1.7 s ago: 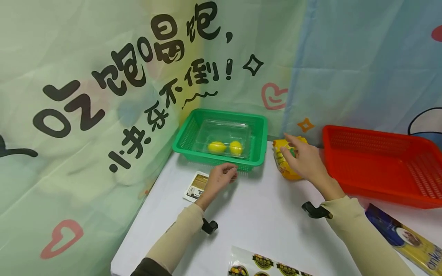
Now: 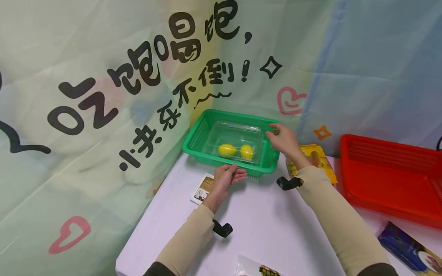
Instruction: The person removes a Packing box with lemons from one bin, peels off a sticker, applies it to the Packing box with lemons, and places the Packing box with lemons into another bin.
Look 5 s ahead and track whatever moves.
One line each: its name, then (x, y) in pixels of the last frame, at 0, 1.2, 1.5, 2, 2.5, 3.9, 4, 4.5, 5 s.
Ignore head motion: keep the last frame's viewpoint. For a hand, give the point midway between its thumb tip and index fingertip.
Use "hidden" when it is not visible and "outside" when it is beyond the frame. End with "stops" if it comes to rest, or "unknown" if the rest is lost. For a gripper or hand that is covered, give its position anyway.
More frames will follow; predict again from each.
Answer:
clear plastic box with lemons: (235, 143) (235, 143) (235, 143) (234, 143) (234, 142) (235, 138) (234, 137) (238, 134) (246, 133)
right hand: (272, 129) (265, 129) (265, 129) (264, 131) (262, 131) (264, 128) (264, 126) (270, 122) (279, 119)

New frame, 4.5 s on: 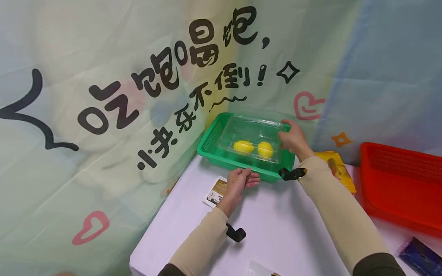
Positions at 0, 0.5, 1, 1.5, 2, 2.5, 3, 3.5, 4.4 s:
clear plastic box with lemons: (252, 138) (260, 137) (270, 139) (279, 145) (293, 156) (306, 173) (314, 186) (319, 199) (321, 219)
right hand: (285, 127) (295, 124) (305, 125) (317, 129) (333, 140) (348, 156) (358, 169) (363, 182) (363, 204)

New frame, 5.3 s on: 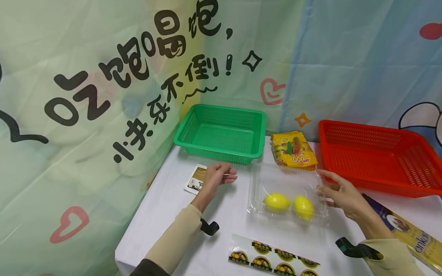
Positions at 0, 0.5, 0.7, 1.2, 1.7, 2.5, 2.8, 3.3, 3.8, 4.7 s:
left hand: (237, 166) (232, 182) (231, 187) (232, 196) (232, 208) (231, 224) (233, 228) (236, 231) (239, 232) (245, 234)
right hand: (320, 177) (318, 179) (317, 180) (318, 181) (321, 181) (331, 180) (321, 184) (291, 203) (273, 221) (267, 229)

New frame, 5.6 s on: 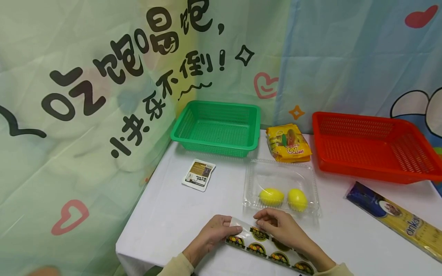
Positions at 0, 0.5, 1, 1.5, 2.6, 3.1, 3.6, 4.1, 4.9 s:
sticker backing sheet: (269, 245) (266, 240) (265, 238) (266, 236) (268, 239) (267, 240) (268, 241) (270, 244) (270, 244)
round black and gold sticker: (259, 233) (256, 229) (258, 226) (260, 226) (261, 219) (261, 219) (262, 217) (267, 208) (268, 194)
left hand: (248, 224) (247, 221) (247, 218) (248, 218) (248, 222) (247, 224) (235, 216) (242, 204) (270, 192)
right hand: (260, 217) (256, 223) (254, 225) (256, 223) (263, 216) (265, 213) (266, 210) (272, 203) (273, 190)

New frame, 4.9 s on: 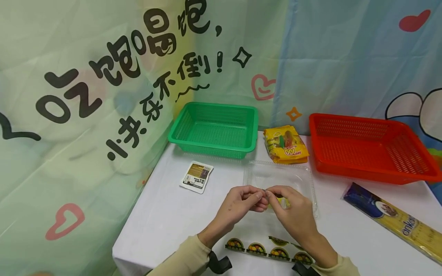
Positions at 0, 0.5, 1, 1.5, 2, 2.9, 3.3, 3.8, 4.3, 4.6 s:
round black and gold sticker: (266, 195) (267, 189) (267, 184) (271, 183) (273, 182) (278, 182) stops
left hand: (269, 194) (269, 189) (266, 185) (268, 184) (269, 182) (273, 182) (273, 182) (273, 183) (272, 182) (276, 180)
right hand: (272, 191) (269, 191) (278, 183) (284, 181) (285, 182) (290, 182) (289, 183) (290, 185) (290, 184) (288, 180)

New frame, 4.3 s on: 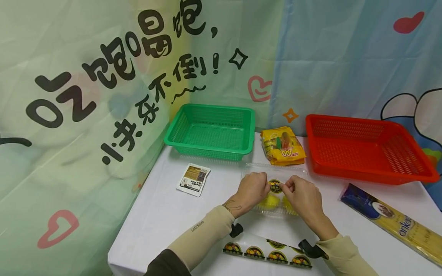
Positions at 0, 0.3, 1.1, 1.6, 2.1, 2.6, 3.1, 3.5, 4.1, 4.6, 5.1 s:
left hand: (270, 184) (273, 181) (277, 192) (272, 189) (266, 185) (253, 179) (250, 182) (250, 184) (252, 182) (253, 181) (253, 175)
right hand: (288, 186) (285, 182) (283, 193) (288, 191) (303, 181) (330, 175) (350, 171) (357, 170) (361, 167) stops

